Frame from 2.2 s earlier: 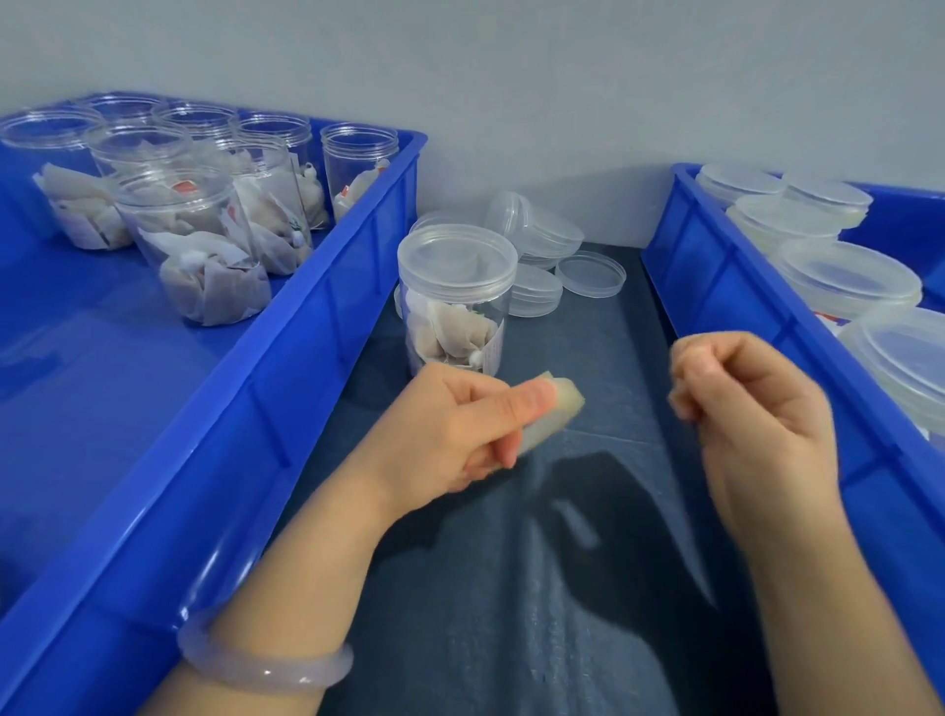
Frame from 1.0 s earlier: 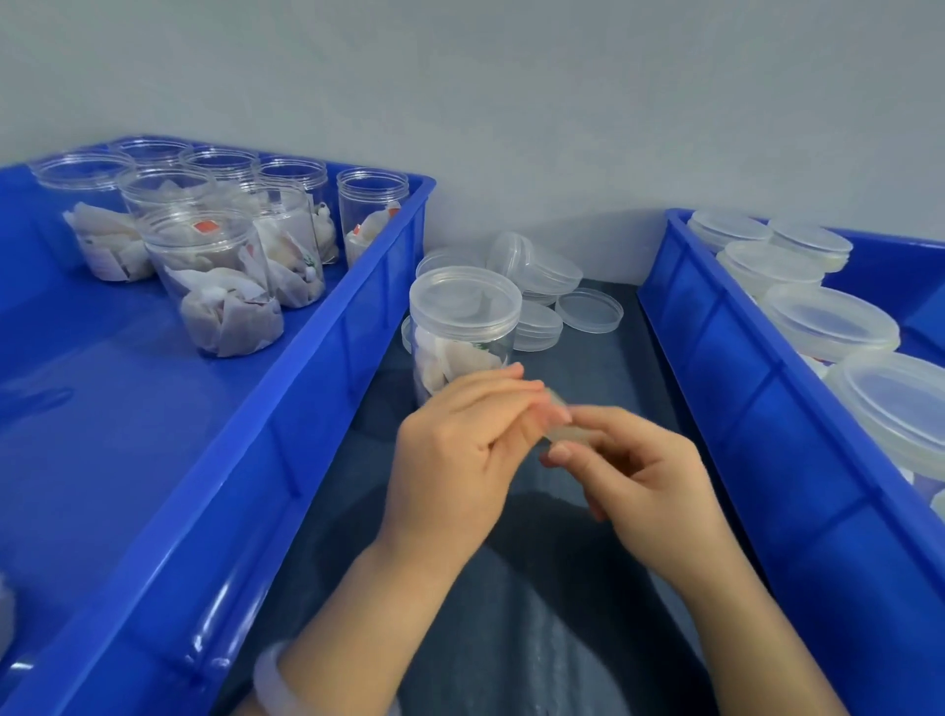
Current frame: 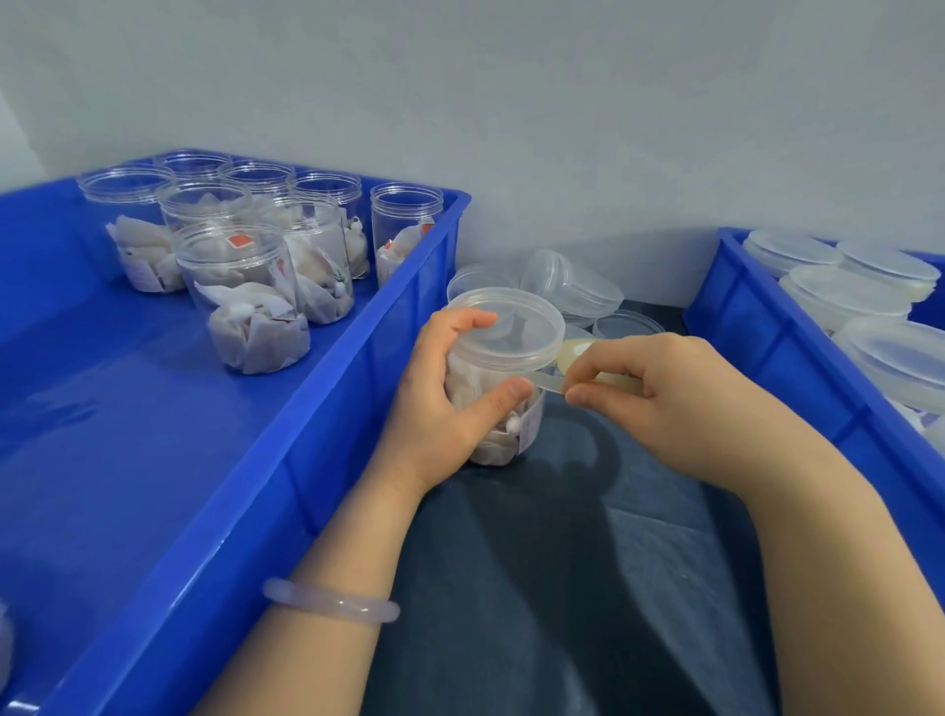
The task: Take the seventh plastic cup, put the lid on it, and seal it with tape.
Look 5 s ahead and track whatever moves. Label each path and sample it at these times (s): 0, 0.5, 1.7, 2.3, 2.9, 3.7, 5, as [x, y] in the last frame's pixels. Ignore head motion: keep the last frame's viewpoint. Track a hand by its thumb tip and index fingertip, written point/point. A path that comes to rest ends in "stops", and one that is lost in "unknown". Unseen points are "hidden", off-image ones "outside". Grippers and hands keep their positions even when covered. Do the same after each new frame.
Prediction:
roll of clear tape: [598, 366] [603, 358] hidden [646, 408] [642, 410] [730, 478] hidden
lidded clear plastic cup of tea bags: [501, 378] [499, 393] [509, 471] [513, 477] [493, 468] [541, 480] [517, 511]
left hand: [525, 380]/[498, 320] [521, 367]/[489, 324] [510, 391]/[497, 347] [546, 366]/[528, 362] [490, 340]/[517, 376] [516, 359]/[498, 369] [502, 402]/[539, 407]
right hand: [560, 386]/[562, 404] [560, 369]/[564, 385] [568, 380]/[561, 356] [558, 408]/[574, 408] [585, 394]/[594, 412] [590, 417]/[573, 403] [541, 400]/[555, 427]

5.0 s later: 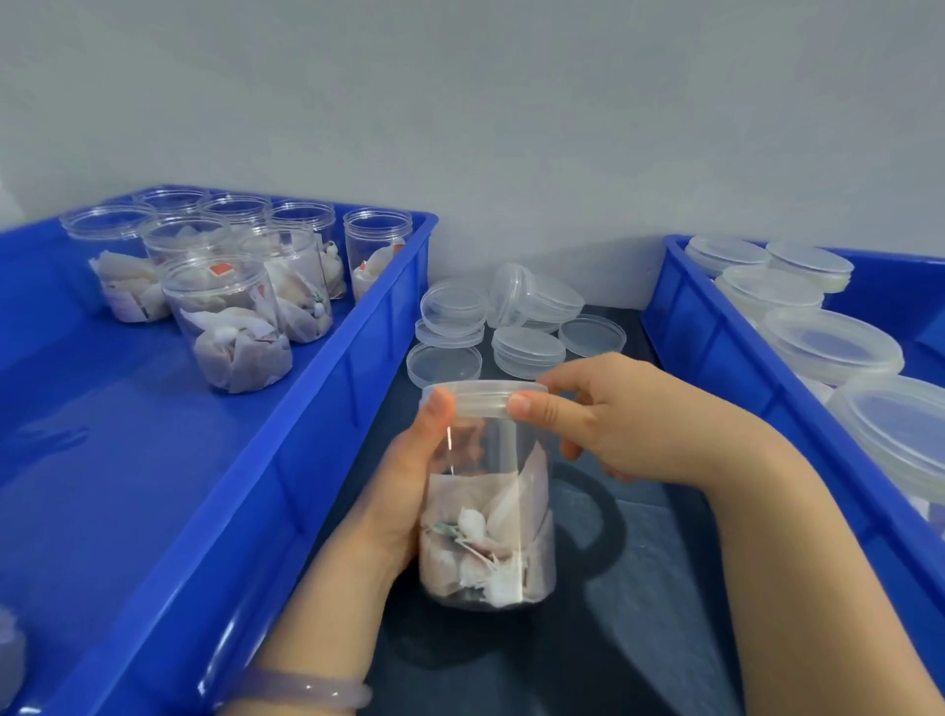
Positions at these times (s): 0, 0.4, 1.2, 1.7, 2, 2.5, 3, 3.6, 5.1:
roll of clear tape: hidden [575, 402] [598, 430] [612, 445] [646, 451] [587, 385] [600, 403] [632, 416] [616, 420]
lidded clear plastic cup of tea bags: [487, 495] [490, 494] [492, 484] [488, 504] [499, 501] [479, 461] [491, 492] [483, 463] [474, 497]
left hand: [461, 394]/[503, 403] [506, 405]/[500, 399] [500, 403]/[501, 393] [499, 416]/[489, 386] [523, 428]/[483, 369] [504, 371]/[479, 379] [504, 417]/[508, 390] [504, 414]/[452, 355] [483, 416]/[507, 403]
right hand: [496, 391]/[518, 419] [482, 401]/[575, 436] [559, 412]/[571, 433] [542, 419]/[572, 450] [552, 427]/[568, 441] [532, 383]/[549, 404] [554, 402]/[575, 428] [580, 405]/[602, 435] [565, 395]/[596, 404]

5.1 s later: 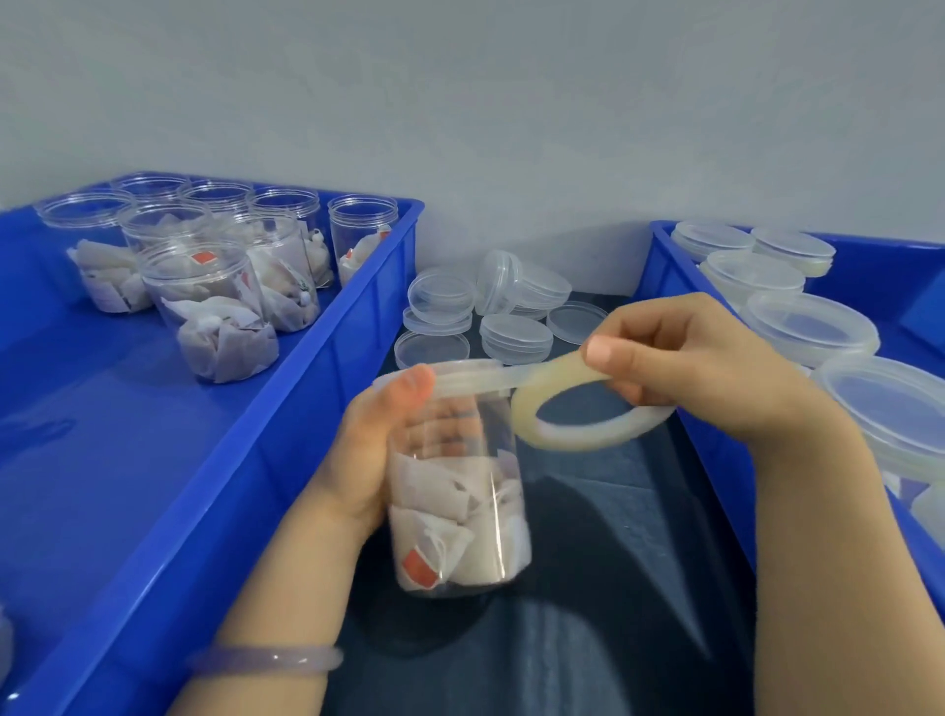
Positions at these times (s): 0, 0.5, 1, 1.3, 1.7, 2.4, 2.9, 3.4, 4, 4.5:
roll of clear tape: [594, 400] [582, 407] [600, 412] [593, 363] [583, 376] [585, 427] stops
lidded clear plastic cup of tea bags: [455, 478] [467, 485] [491, 483] [485, 441] [471, 447] [463, 453] [484, 467] [497, 443] [494, 461] [490, 468]
left hand: [460, 397]/[489, 387] [431, 394]/[501, 406] [458, 407]/[475, 360] [520, 410]/[442, 332] [480, 377]/[437, 338] [471, 391]/[432, 337] [508, 426]/[460, 340] [538, 448]/[479, 322] [457, 305]/[507, 339] [400, 289]/[495, 321]
right hand: [542, 376]/[575, 385] [534, 388]/[555, 397] [543, 393]/[534, 388] [526, 368]/[525, 352] [550, 399]/[567, 375] [487, 409]/[515, 388] [516, 452]/[489, 346] [553, 318]/[478, 348] [568, 336]/[501, 334] [592, 318]/[533, 344]

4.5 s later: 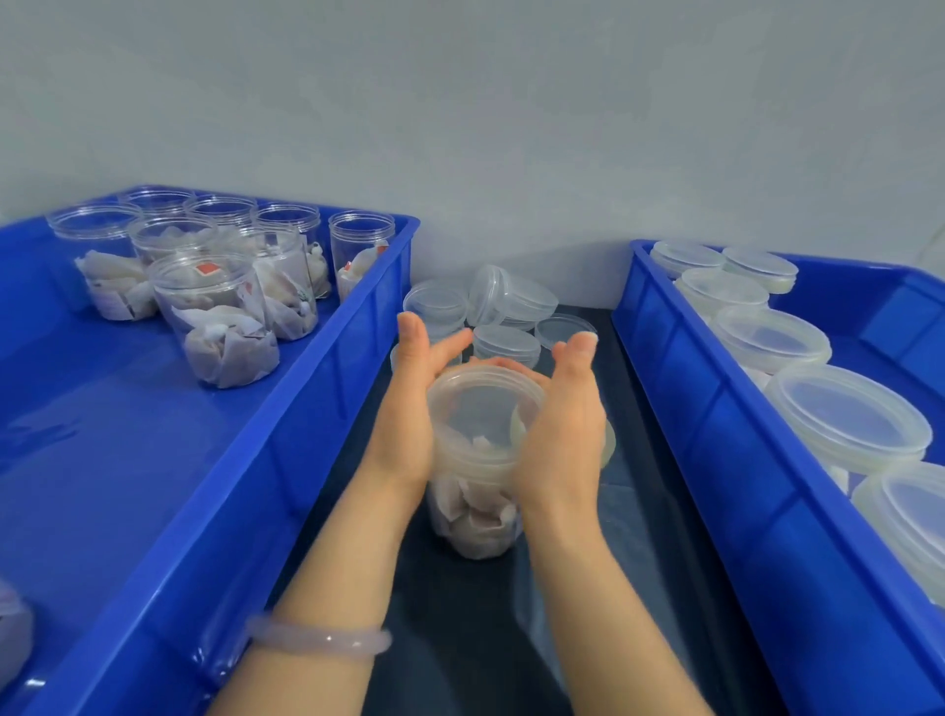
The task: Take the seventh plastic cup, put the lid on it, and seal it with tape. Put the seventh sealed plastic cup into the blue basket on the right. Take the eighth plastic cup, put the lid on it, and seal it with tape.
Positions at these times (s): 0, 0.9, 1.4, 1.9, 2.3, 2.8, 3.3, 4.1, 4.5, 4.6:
lidded clear plastic cup of tea bags: [483, 461] [468, 485] [465, 482] outside [910, 220] [820, 313] [808, 319] stops
clear plastic cup of tea bags: [217, 317] [217, 317] [217, 317] [217, 317] [217, 317] [217, 317] [217, 317] [279, 326] [449, 243] [486, 305]
left hand: [405, 301]/[487, 331] [398, 309]/[474, 334] [445, 371]/[484, 366] outside [859, 166]/[863, 154] [795, 271]/[780, 285] [747, 215]/[758, 196] [240, 275]/[242, 277] [471, 78]/[440, 109] [477, 60]/[468, 107]
right hand: [574, 329]/[521, 351] [555, 356]/[517, 329] [523, 400]/[513, 368] outside outside/[918, 143] [841, 287]/[818, 266] [815, 257]/[797, 256] [270, 302]/[264, 269] [370, 175]/[440, 130] [411, 289]/[475, 228]

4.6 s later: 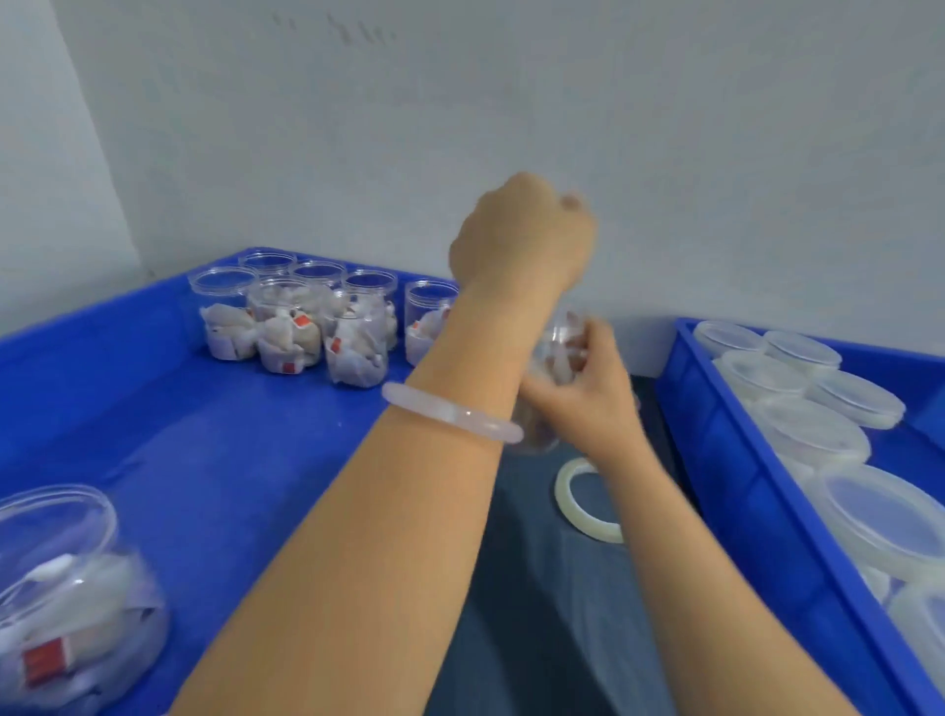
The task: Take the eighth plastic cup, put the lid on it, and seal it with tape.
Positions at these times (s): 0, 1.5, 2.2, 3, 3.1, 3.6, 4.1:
clear plastic cup of tea bags: [548, 381] [548, 495] [550, 490] [548, 496] stops
translucent round plastic lid: hidden [572, 452] [551, 435] [548, 443] [549, 443] [553, 451] [558, 454]
left hand: [560, 201]/[548, 231] [500, 399]/[516, 387] [480, 421]/[531, 418] [483, 434]/[530, 433] [485, 434]/[534, 434] [498, 419]/[544, 442] [492, 430]/[542, 438]
right hand: [495, 375]/[547, 324] [552, 496]/[626, 398] [510, 476]/[520, 411] [514, 483]/[508, 418] [517, 488]/[509, 418] [525, 495]/[504, 413] [522, 504]/[539, 449]

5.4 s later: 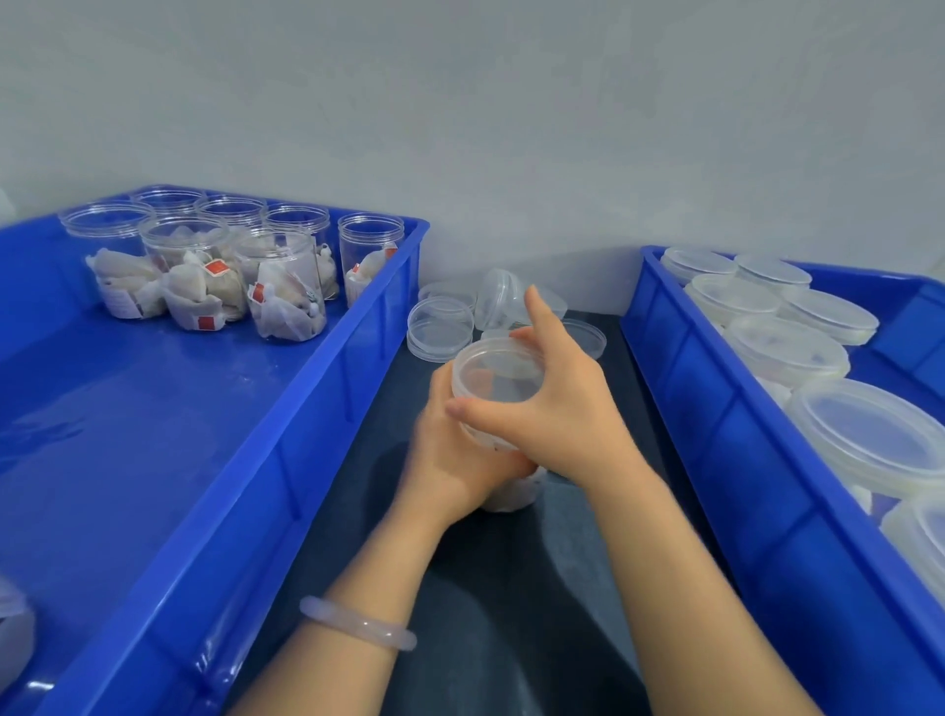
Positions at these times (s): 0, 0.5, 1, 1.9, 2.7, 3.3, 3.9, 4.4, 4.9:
roll of clear tape: hidden [574, 435] [556, 484] [568, 462] [564, 469] [559, 470] [564, 468] [561, 473] [555, 479]
clear plastic cup of tea bags: [506, 431] [471, 396] [469, 387] stops
translucent round plastic lid: [502, 375] [474, 347] stops
left hand: [547, 456]/[498, 355] [507, 425]/[404, 361] [530, 478]/[538, 443] [509, 477]/[522, 465] [503, 480]/[518, 472] [495, 478]/[511, 449] [500, 483]/[514, 448] [496, 485]/[518, 467] [499, 477]/[526, 463]
right hand: [442, 408]/[520, 280] [548, 456]/[542, 453] [552, 481]/[527, 476] [512, 508]/[503, 489] [495, 511]/[488, 484] [498, 516]/[487, 485] [502, 513]/[495, 490] [499, 509]/[502, 507] [512, 515]/[492, 492]

